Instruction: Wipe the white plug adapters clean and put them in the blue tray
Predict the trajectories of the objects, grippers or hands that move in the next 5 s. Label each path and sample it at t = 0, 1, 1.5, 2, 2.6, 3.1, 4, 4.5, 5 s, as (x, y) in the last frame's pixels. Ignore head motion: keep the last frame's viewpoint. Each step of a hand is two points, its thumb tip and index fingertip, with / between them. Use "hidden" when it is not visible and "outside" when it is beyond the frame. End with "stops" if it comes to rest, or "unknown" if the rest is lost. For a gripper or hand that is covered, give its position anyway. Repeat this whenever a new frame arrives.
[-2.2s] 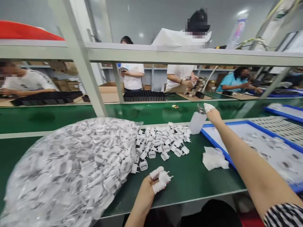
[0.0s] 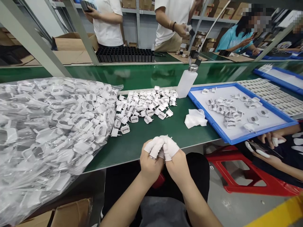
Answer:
white wiping cloth: (168, 147) (167, 152) (171, 153) (168, 154) (171, 159) (162, 172) (174, 151) (177, 161) (184, 152)
white plug adapter: (161, 146) (156, 144) (158, 147) (159, 146) (151, 150) (153, 149) (155, 157) (157, 166) (159, 150)
left hand: (163, 149)/(165, 141) (160, 151)/(157, 131) (157, 150)/(156, 136) (157, 154)/(154, 142) (149, 146)/(150, 139) (148, 155)/(145, 145) (150, 154)/(151, 144) (152, 160)/(156, 150) (156, 152)/(153, 140)
right hand: (165, 145)/(158, 135) (161, 152)/(154, 139) (166, 152)/(160, 138) (162, 155)/(159, 137) (165, 164)/(159, 146) (154, 175)/(151, 158) (167, 155)/(161, 145) (174, 162)/(164, 160) (182, 153)/(171, 145)

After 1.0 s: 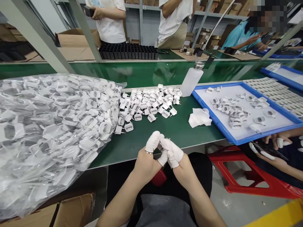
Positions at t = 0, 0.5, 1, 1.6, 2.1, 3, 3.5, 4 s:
white wiping cloth: (172, 151) (176, 152) (173, 152) (178, 158) (168, 170) (181, 150) (183, 160) (190, 152)
white plug adapter: (161, 143) (163, 146) (164, 144) (157, 148) (159, 148) (161, 155) (163, 164) (164, 148)
left hand: (165, 149)/(162, 130) (162, 148)/(161, 135) (162, 152)/(159, 140) (154, 144)/(155, 137) (153, 153)/(151, 143) (156, 152)/(157, 142) (158, 158)/(162, 149) (162, 150)/(159, 138)
right hand: (166, 151)/(159, 137) (172, 151)/(165, 137) (167, 154)/(164, 136) (171, 163)/(166, 145) (160, 173)/(158, 156) (173, 154)/(167, 144) (180, 161)/(170, 159) (188, 152)/(177, 144)

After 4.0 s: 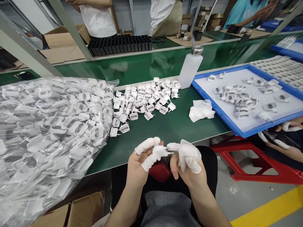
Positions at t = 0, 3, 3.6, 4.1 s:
white wiping cloth: (189, 154) (169, 164) (177, 161) hidden
white plug adapter: (160, 152) (153, 157) (160, 157) (162, 157)
left hand: (157, 154)/(153, 141) (156, 154)/(158, 165) (165, 166)/(163, 146) (160, 157)/(162, 144)
right hand: (187, 155)/(174, 146) (162, 164)/(162, 148) (167, 167)/(169, 151) unknown

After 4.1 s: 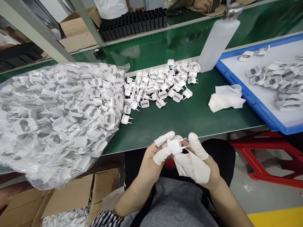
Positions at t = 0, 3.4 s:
white plug adapter: (175, 146) (173, 166)
left hand: (172, 146)/(175, 133) (166, 174)/(169, 146)

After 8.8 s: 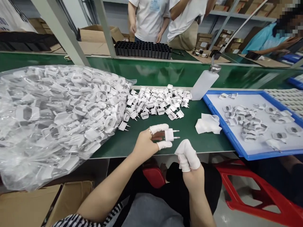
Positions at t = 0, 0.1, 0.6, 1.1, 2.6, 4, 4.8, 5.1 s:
white wiping cloth: (183, 156) (182, 157) (173, 160) (179, 174) (183, 168) hidden (180, 169) (179, 167)
white plug adapter: (169, 134) (169, 140) (167, 147) (165, 151) (168, 163) (165, 157) (165, 158) (168, 168)
left hand: (171, 141)/(169, 126) (172, 150)/(168, 132) (169, 155)/(166, 141) (164, 155)/(163, 141) (165, 158)/(176, 152) (161, 151)/(165, 146) (162, 151)/(165, 151) (167, 167)/(174, 162)

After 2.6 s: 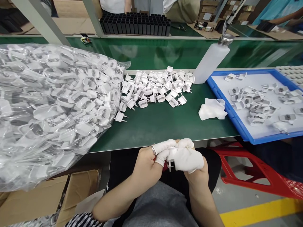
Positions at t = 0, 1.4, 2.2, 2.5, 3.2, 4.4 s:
white wiping cloth: (187, 159) hidden (185, 160) (183, 158) (188, 164) (239, 113)
white plug adapter: (171, 156) (168, 149) (168, 151) (172, 159) (176, 151) hidden
white plug adapter: (120, 117) (120, 117) (120, 117) (120, 117) (120, 117) (133, 118)
left hand: (167, 149)/(180, 142) (163, 142)/(167, 136) (164, 143)/(167, 142) (170, 158)/(178, 152) (173, 144)/(175, 142) (132, 121)/(130, 118)

